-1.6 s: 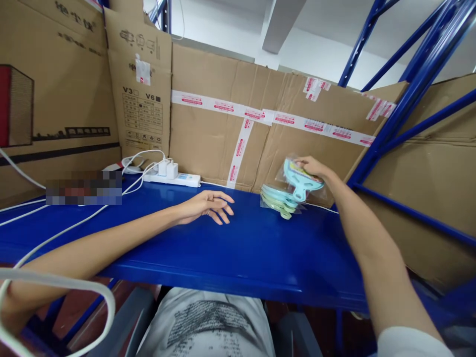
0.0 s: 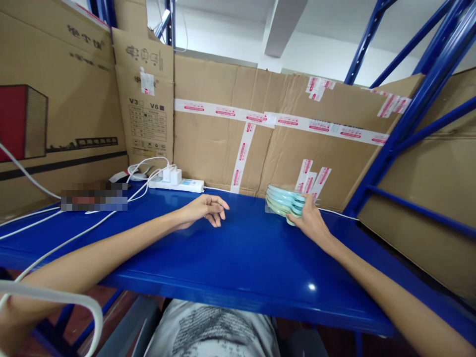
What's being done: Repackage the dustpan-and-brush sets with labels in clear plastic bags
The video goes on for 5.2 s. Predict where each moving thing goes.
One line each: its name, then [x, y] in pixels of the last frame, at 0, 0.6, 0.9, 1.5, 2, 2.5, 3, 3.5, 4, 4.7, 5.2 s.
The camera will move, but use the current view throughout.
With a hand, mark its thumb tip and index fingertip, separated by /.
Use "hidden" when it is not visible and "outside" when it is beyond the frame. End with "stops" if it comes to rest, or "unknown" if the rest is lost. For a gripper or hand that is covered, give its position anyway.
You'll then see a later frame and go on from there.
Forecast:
left hand: [228, 210]/[227, 209] [228, 211]/[227, 210] [228, 212]/[227, 212] [229, 213]/[227, 213] [229, 213]/[227, 215] [229, 213]/[227, 215] [229, 213]/[227, 215] [228, 214]/[227, 215] [227, 215]/[227, 214] [227, 214]/[226, 214] [220, 221]/[227, 225]
right hand: [287, 212]/[297, 198] [283, 216]/[295, 194] [286, 217]/[294, 198] [293, 223]/[289, 193] [293, 220]/[284, 200] [289, 222]/[286, 204] [293, 223]/[284, 212] [289, 224]/[285, 219] [293, 203]/[291, 198] [294, 200]/[293, 192] [287, 208]/[290, 195]

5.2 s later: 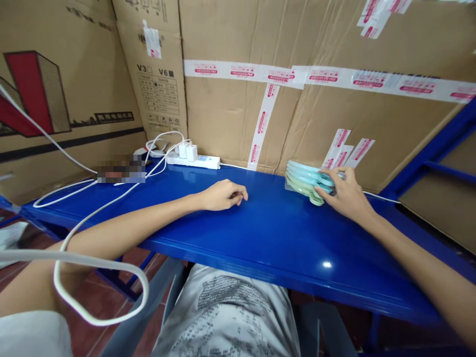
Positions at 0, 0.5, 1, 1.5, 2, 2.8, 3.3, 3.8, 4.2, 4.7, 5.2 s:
light blue hand brush: [306, 171] [306, 170] [309, 171] [322, 157] [259, 193] [287, 178] [297, 179] [293, 187] [285, 190] [269, 196] [268, 192]
light blue hand brush: [303, 178] [303, 178] [307, 179] [316, 173] [256, 211] [267, 210] [267, 210] [267, 210] [267, 210] [267, 210] [271, 211]
light blue dustpan: [306, 173] [306, 172] [309, 173] [322, 161] [257, 199] [286, 183] [296, 184] [292, 192] [284, 196] [267, 203] [269, 195]
light blue dustpan: [303, 179] [303, 179] [307, 181] [316, 176] [254, 215] [263, 215] [263, 215] [263, 215] [263, 215] [263, 215] [270, 216]
clear plastic bags: [304, 174] [304, 173] [307, 174] [319, 166] [251, 201] [269, 199] [271, 201] [271, 203] [267, 204] [260, 205] [253, 196]
yellow-green paper labels: hidden hidden hidden hidden [234, 192] [251, 195] [250, 201] [248, 205] [226, 185] [207, 187] [207, 187]
left hand: [239, 198]/[246, 201] [237, 140]/[239, 138] [222, 143]/[222, 144] [221, 155]/[220, 156] [227, 164]/[228, 164] [231, 180]/[236, 177] [240, 200]/[250, 189] [244, 196]/[247, 182] [224, 172]/[230, 171] [235, 173]/[237, 174] [260, 231]/[289, 222]
right hand: [315, 186]/[319, 172] [313, 174]/[317, 159] [318, 178]/[322, 168] [348, 163]/[347, 162] [294, 203]/[288, 201] [323, 172]/[327, 171] [335, 168]/[340, 169] [324, 173]/[329, 176] [314, 182]/[316, 178] [296, 202]/[294, 196] [298, 206]/[283, 192]

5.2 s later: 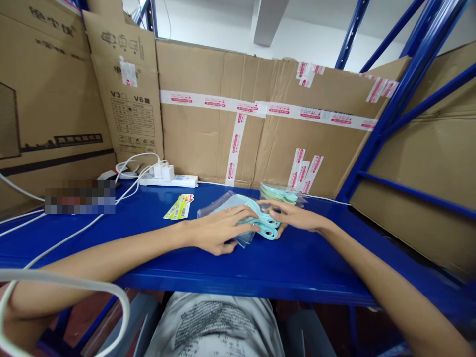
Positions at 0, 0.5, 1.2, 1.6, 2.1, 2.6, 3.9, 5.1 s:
light blue hand brush: [242, 205] [244, 205] [244, 196] [242, 192] [245, 199] [243, 208] [245, 213] [245, 213]
light blue hand brush: [244, 222] [247, 220] [243, 205] [238, 201] [242, 207] [240, 220] [245, 228] [245, 228]
light blue dustpan: [243, 208] [245, 208] [244, 198] [241, 195] [244, 202] [243, 211] [245, 216] [245, 216]
light blue dustpan: [244, 227] [247, 225] [243, 207] [237, 204] [241, 210] [239, 224] [245, 232] [245, 232]
clear plastic bags: [229, 210] [231, 209] [241, 199] [243, 194] [247, 197] [240, 204] [260, 193] [244, 187]
left hand: [237, 244]/[262, 231] [239, 236]/[255, 241] [233, 199]/[241, 198] [228, 184]/[233, 185] [226, 176]/[229, 175] [223, 179]/[229, 179] [234, 193]/[238, 166] [223, 173]/[217, 166]
right hand: [268, 216]/[256, 205] [271, 221]/[262, 205] [269, 207]/[262, 206] [274, 196]/[269, 198] [288, 187]/[286, 186] [249, 250]/[255, 188] [284, 195]/[276, 192] [271, 198]/[267, 188]

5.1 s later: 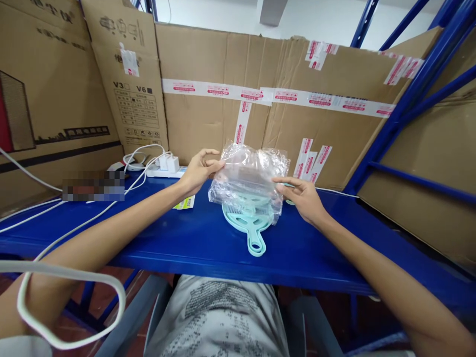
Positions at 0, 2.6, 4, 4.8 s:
clear plastic bags: [248, 178] [155, 198] [162, 197] [163, 197]
yellow-green paper labels: [184, 202] [320, 188] [318, 219] [321, 223]
left hand: [227, 165]/[221, 158] [172, 190]/[169, 179] [190, 200]/[196, 184] [192, 193]/[188, 180]
right hand: [276, 190]/[272, 180] [323, 177]/[319, 173] [313, 218]/[313, 213] [305, 207]/[315, 203]

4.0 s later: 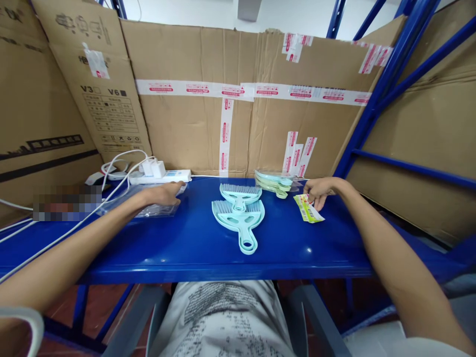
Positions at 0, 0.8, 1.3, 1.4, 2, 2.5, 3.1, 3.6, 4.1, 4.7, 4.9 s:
light blue hand brush: [240, 193] [240, 193] [240, 193] [240, 193] [237, 197] [241, 198] [248, 200] [247, 198] [260, 164] [273, 147] [265, 155]
light blue hand brush: [239, 214] [239, 214] [239, 214] [239, 214] [233, 212] [207, 211] [209, 211] [211, 211] [217, 190] [211, 166] [211, 178]
light blue dustpan: [239, 219] [239, 219] [239, 219] [239, 219] [233, 216] [208, 218] [209, 218] [219, 207] stops
clear plastic bags: [147, 202] [148, 202] [144, 202] [145, 201] [132, 201] stops
left hand: [180, 202]/[184, 185] [180, 196]/[175, 183] [162, 216]/[179, 190] [173, 211]/[183, 184] [215, 220]/[227, 217] [206, 207]/[194, 210] [198, 230]/[203, 220] [196, 229]/[199, 225] [205, 199]/[205, 197] [199, 180]/[185, 164] [194, 171]/[179, 155]
right hand: [304, 208]/[304, 202] [295, 198]/[304, 193] [250, 239]/[233, 199] [254, 260]/[227, 211] [244, 238]/[231, 220] [246, 218]/[240, 205] [256, 215]/[249, 210] [255, 215]/[255, 211] [257, 187]/[257, 177] [274, 170]/[279, 157] [276, 167]/[286, 158]

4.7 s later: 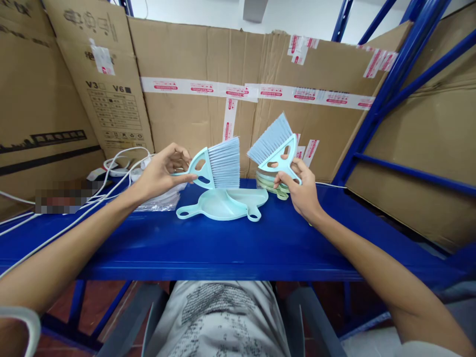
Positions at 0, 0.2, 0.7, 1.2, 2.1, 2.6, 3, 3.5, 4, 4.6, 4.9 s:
light blue hand brush: [276, 149] [267, 157] [254, 168] [254, 202] [233, 201] [231, 205] [187, 166] [181, 163] stops
light blue hand brush: [213, 166] [213, 178] [208, 211] [220, 208] [217, 210] [228, 200] [189, 155] [181, 152] [182, 153] [184, 155] [180, 154]
light blue dustpan: [250, 199] [250, 199] [250, 199] hidden hidden hidden [240, 197] [218, 198] [217, 195] [220, 183] [215, 182]
light blue dustpan: [220, 205] [220, 205] [220, 205] [220, 205] [220, 205] [220, 205] [220, 205] [203, 205] [210, 204] [218, 188] [213, 186]
left hand: [201, 179]/[188, 163] [196, 170]/[182, 154] [207, 187]/[201, 182] [219, 203]/[224, 192] [222, 198]/[212, 183] [228, 211]/[223, 196] [185, 155]/[188, 155] [181, 152]/[181, 145] [180, 153]/[178, 147] stops
right hand: [277, 172]/[282, 159] [279, 168]/[288, 160] [272, 176]/[281, 166] [261, 189]/[268, 185] [250, 222]/[239, 183] [248, 215]/[239, 187] [249, 219]/[245, 208] [204, 217]/[207, 218] [186, 229]/[195, 214] [211, 204]/[215, 200] [214, 203]/[221, 196]

